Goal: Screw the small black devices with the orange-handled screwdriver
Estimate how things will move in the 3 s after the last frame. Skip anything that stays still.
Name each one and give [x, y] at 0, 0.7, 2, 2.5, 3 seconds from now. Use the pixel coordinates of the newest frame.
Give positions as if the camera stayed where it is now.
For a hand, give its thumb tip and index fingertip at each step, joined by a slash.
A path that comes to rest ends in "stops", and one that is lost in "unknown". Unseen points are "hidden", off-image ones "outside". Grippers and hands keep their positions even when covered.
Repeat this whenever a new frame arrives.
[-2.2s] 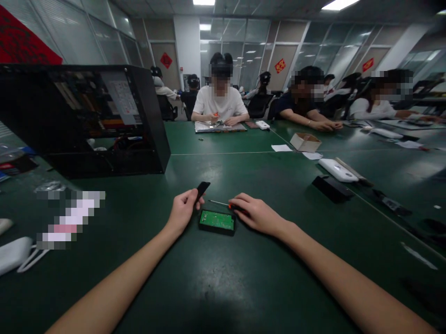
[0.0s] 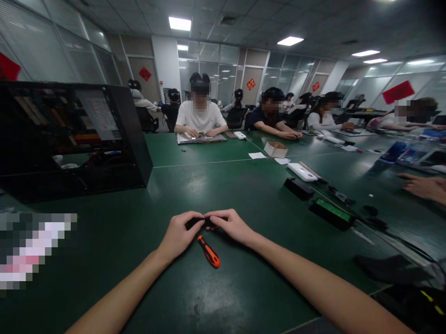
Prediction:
flat black device cover: [202, 220] [234, 213] [325, 204] stops
left hand: [204, 221]/[207, 221] [207, 227]/[210, 222] [208, 229]/[212, 233] stops
right hand: [209, 218]/[202, 217] [240, 217]/[229, 212] [331, 209]/[324, 202] stops

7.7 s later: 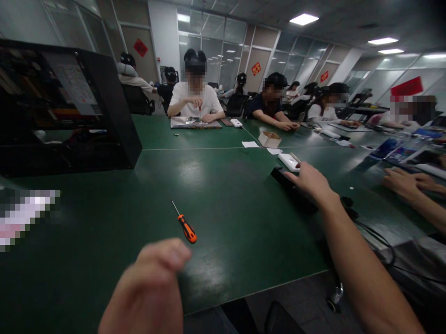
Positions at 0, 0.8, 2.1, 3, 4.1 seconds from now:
orange-handled screwdriver: [185, 224] [185, 224] [193, 214] [208, 182] [190, 172]
black device with green circuit board: [284, 181] [283, 177] [193, 200] [194, 201] [190, 201]
flat black device cover: [285, 176] [283, 173] [194, 196] [196, 197] [191, 197]
left hand: [165, 243]/[165, 240] [157, 180]/[160, 180] [189, 204]/[192, 193] stops
right hand: [285, 172]/[297, 168] [280, 172]/[287, 171] [197, 224]/[189, 208] [212, 190]/[217, 171] [188, 183]/[189, 160]

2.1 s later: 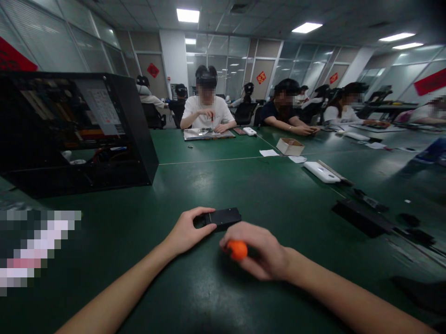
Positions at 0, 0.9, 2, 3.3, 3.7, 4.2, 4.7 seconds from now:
orange-handled screwdriver: [236, 249] [243, 203] [222, 192] [241, 186] [243, 187] [239, 195] [239, 197]
black device with green circuit board: [220, 221] [221, 221] [217, 222] [221, 226] [221, 225] [218, 227] [212, 232]
flat black device cover: [221, 216] [222, 217] [218, 217] [223, 221] [223, 220] [219, 222] [212, 227]
left hand: [215, 225]/[217, 211] [216, 225]/[217, 211] [214, 226]/[217, 212] [215, 229]/[217, 215] [215, 229]/[217, 215] [212, 232]/[216, 216] [215, 234]/[216, 221]
right hand: [237, 259]/[228, 240] [246, 212]/[255, 190] [218, 204]/[220, 177] [232, 189]/[238, 179] [237, 190]/[239, 186] [240, 199]/[228, 192] [234, 200]/[237, 195]

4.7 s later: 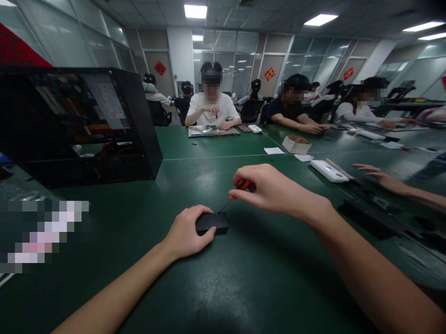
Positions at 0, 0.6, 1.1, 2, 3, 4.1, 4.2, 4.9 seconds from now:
orange-handled screwdriver: [237, 191] [256, 199] [254, 204] [259, 200] [254, 205] [255, 201] [257, 204] [242, 208]
left hand: [214, 228]/[215, 216] [216, 228]/[215, 214] [216, 229]/[215, 214] [217, 229]/[215, 214] [217, 231]/[216, 215] [221, 235]/[219, 220] stops
right hand: [232, 194]/[236, 189] [257, 189]/[262, 198] [255, 192]/[261, 203] [259, 189]/[263, 199] [252, 190]/[257, 201] [256, 187]/[262, 198] [259, 186]/[266, 198] [241, 194]/[246, 207]

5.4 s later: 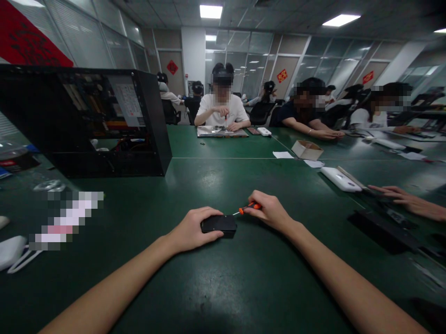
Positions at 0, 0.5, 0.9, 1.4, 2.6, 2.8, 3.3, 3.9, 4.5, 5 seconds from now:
orange-handled screwdriver: [246, 209] [234, 210] [227, 229] stops
black device with green circuit board: [219, 228] [217, 226] [217, 225] [214, 225] [212, 226] [216, 227] [335, 186] [331, 196] stops
flat black device cover: [220, 223] [217, 221] [218, 221] [212, 203] [203, 197] [201, 196] [209, 200] [216, 216] [218, 219] [262, 185]
left hand: [223, 234]/[225, 217] [223, 232]/[223, 215] [223, 231]/[223, 214] [214, 207]/[215, 202] [202, 195]/[208, 199] [203, 195]/[208, 199] [211, 203]/[213, 197] [221, 228]/[226, 206] [216, 217]/[219, 206] [216, 213]/[217, 201]
right hand: [243, 210]/[249, 208] [237, 213]/[235, 209] [234, 216]/[224, 211] [232, 217]/[224, 212] [210, 243]/[212, 218] [214, 241]/[216, 219] [330, 187]/[342, 183] [236, 223]/[229, 198] [227, 230]/[215, 219] [269, 193]/[260, 184]

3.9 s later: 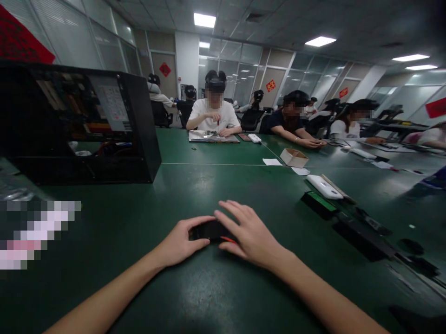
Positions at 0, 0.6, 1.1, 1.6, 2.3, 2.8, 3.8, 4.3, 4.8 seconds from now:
flat black device cover: [206, 230] [208, 234] [253, 195] [316, 196] [314, 198] [316, 197] [321, 201] stops
left hand: [211, 243]/[216, 219] [206, 231]/[210, 219] [206, 227]/[208, 213] [209, 234]/[214, 229] [208, 234]/[213, 233] [208, 235]/[213, 235] [210, 234]/[215, 236] [211, 241]/[218, 235] [209, 239]/[216, 238]
right hand: [227, 238]/[220, 211] [217, 245]/[205, 233] [259, 204]/[251, 194] [320, 198]/[319, 193] [317, 198]/[315, 196] [317, 200]/[324, 198] unknown

